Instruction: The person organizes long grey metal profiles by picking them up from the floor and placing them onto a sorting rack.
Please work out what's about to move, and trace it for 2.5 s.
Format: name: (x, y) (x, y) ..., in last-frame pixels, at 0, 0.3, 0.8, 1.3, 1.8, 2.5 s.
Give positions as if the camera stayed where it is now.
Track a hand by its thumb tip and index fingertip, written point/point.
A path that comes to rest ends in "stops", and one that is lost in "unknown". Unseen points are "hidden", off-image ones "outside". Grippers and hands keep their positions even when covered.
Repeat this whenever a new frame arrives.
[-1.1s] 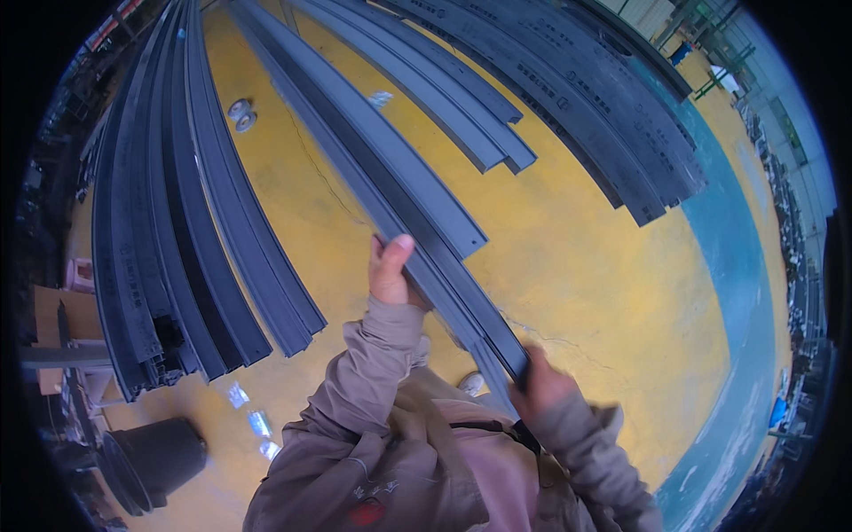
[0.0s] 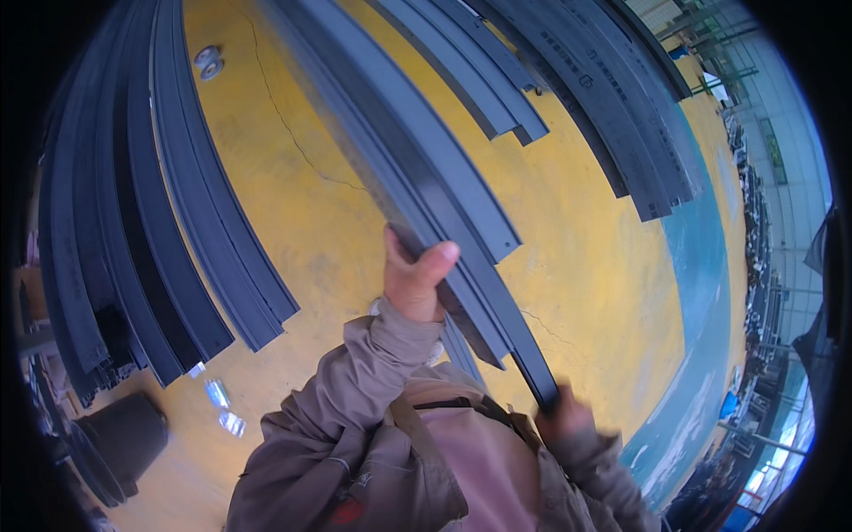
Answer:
bundle of long grey metal profiles: (379, 166) (379, 166) (355, 166) (349, 142) (333, 135) (342, 125)
long narrow dark grey profile: (459, 246) (471, 255) (439, 260) (415, 247) (416, 236) (424, 230)
left hand: (447, 244)/(426, 209) (440, 234)/(421, 201) (414, 237)/(406, 206) (400, 219)/(406, 190) (399, 220)/(400, 190) (400, 212)/(408, 178)
right hand: (544, 415)/(557, 392) (567, 472)/(584, 456) (545, 451)/(563, 427) (534, 428)/(549, 403) (509, 389)/(525, 361) (549, 441)/(564, 421)

